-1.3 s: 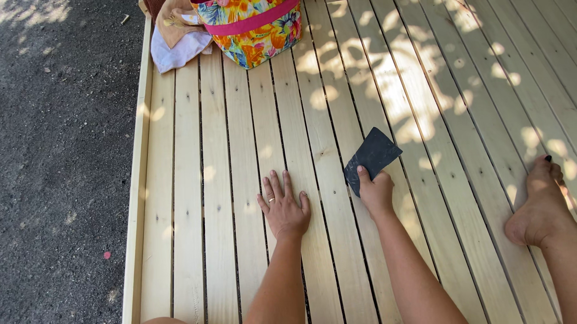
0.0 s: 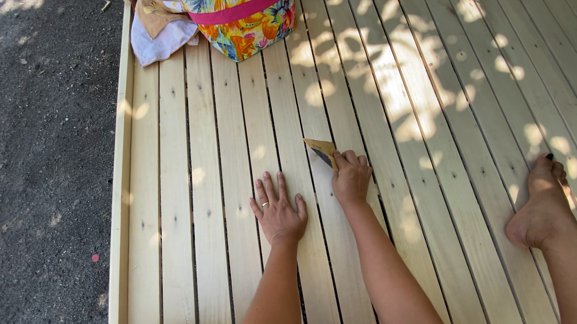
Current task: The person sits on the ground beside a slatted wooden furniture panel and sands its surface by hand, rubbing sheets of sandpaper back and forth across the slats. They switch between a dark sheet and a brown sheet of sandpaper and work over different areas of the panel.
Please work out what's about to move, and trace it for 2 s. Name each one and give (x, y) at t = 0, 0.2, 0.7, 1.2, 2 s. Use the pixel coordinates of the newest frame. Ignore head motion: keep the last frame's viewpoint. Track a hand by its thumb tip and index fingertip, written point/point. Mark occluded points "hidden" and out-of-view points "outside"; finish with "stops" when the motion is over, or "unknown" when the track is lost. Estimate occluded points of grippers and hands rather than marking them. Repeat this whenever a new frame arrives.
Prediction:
folded sandpaper sheet, dark with brown backing: (325, 152) (324, 187) (325, 169) (316, 148) (322, 181)
right hand: (340, 174)/(335, 156) (343, 187)/(336, 169) (344, 182)/(336, 161) (337, 165)/(331, 147) (339, 192)/(336, 173)

